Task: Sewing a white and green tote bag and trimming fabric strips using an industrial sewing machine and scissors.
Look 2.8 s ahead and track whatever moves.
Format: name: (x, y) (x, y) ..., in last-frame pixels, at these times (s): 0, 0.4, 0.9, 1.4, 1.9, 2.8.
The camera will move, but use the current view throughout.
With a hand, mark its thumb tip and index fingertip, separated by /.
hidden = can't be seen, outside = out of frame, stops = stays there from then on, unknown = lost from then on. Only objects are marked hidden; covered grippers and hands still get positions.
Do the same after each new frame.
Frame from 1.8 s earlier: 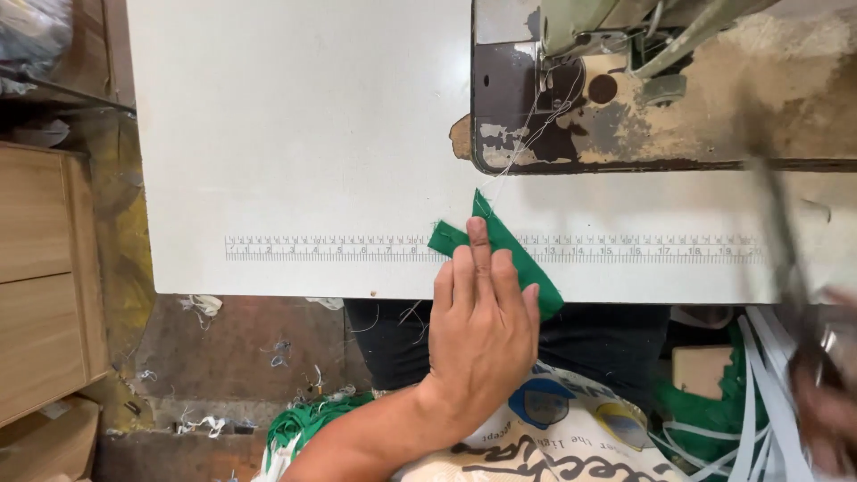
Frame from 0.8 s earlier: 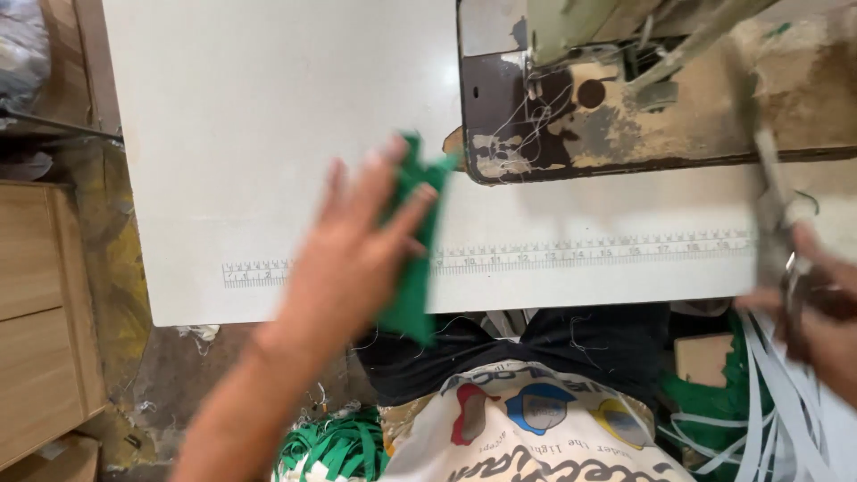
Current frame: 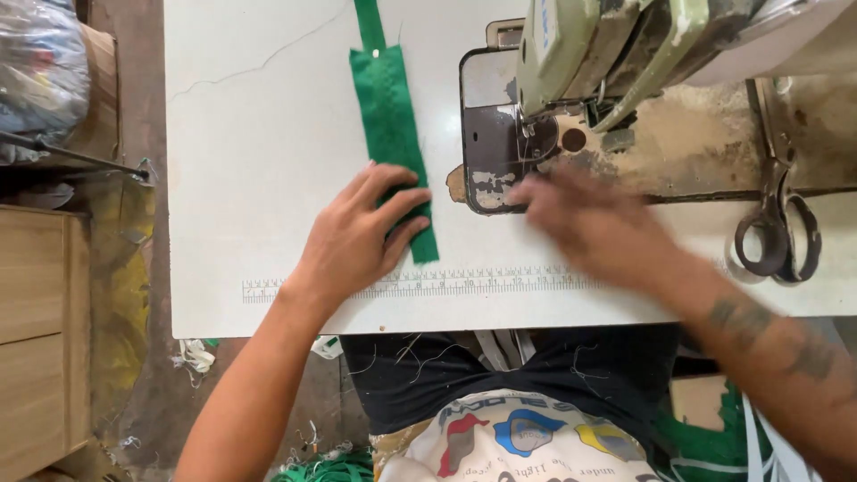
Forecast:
green fabric strip with zipper: (388, 120) (482, 73) (484, 87) (485, 88) (483, 86) (497, 62)
left hand: (427, 217)/(430, 195) (489, 164)/(508, 126) (477, 187)/(489, 163) (493, 176)/(483, 172) (493, 171)/(482, 171) (512, 133)/(517, 82)
right hand: (545, 181)/(565, 191) (537, 185)/(539, 167) (493, 196)/(506, 184) (509, 178)/(514, 178) (513, 225)/(507, 188) (515, 213)/(535, 145)

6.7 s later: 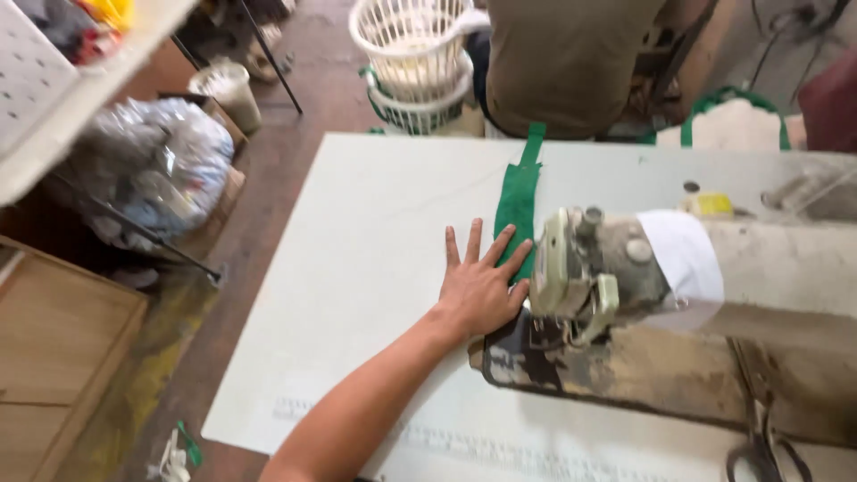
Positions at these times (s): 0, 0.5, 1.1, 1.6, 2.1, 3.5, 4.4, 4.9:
green fabric strip with zipper: (517, 204) (418, 215) (373, 301) (384, 301) (385, 299) (417, 394) (404, 380) (418, 417)
large metal scissors: (761, 422) (761, 422) outside (565, 474) (558, 455) outside outside outside
left hand: (527, 285)/(529, 245) (450, 280)/(436, 240) (430, 358)/(437, 356) (428, 359)/(441, 353) (423, 352)/(439, 349) (493, 478)/(406, 366) (450, 423)/(378, 351) (463, 462)/(388, 375)

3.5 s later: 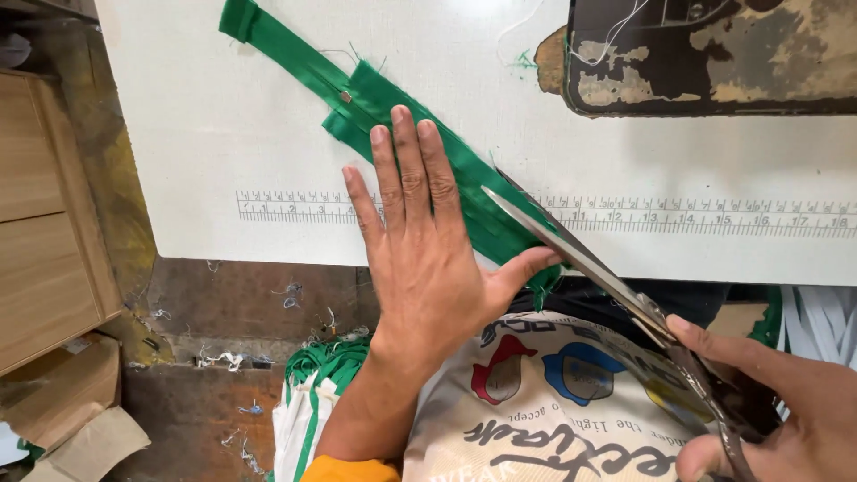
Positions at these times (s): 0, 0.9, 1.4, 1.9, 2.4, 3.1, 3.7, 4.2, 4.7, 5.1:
green fabric strip with zipper: (449, 167) (431, 159) (462, 207) (467, 213) (454, 218) (422, 169) (326, 166) (429, 242) (448, 240) (465, 246)
large metal scissors: (649, 319) (635, 297) (603, 301) (599, 290) (545, 260) hidden hidden (652, 317) (616, 326) (604, 316)
left hand: (567, 255)/(424, 128) (516, 210)/(369, 116) (536, 255)/(397, 152) (545, 253)/(399, 151) (535, 254)/(384, 157) (392, 207)/(387, 181) (414, 218)/(292, 128) (476, 253)/(317, 165) (518, 254)/(343, 165) (524, 257)/(342, 171)
right hand: (682, 438)/(679, 315) (668, 418)/(671, 284) (631, 431)/(646, 290) (650, 423)/(648, 283) (599, 392)/(606, 257) unknown

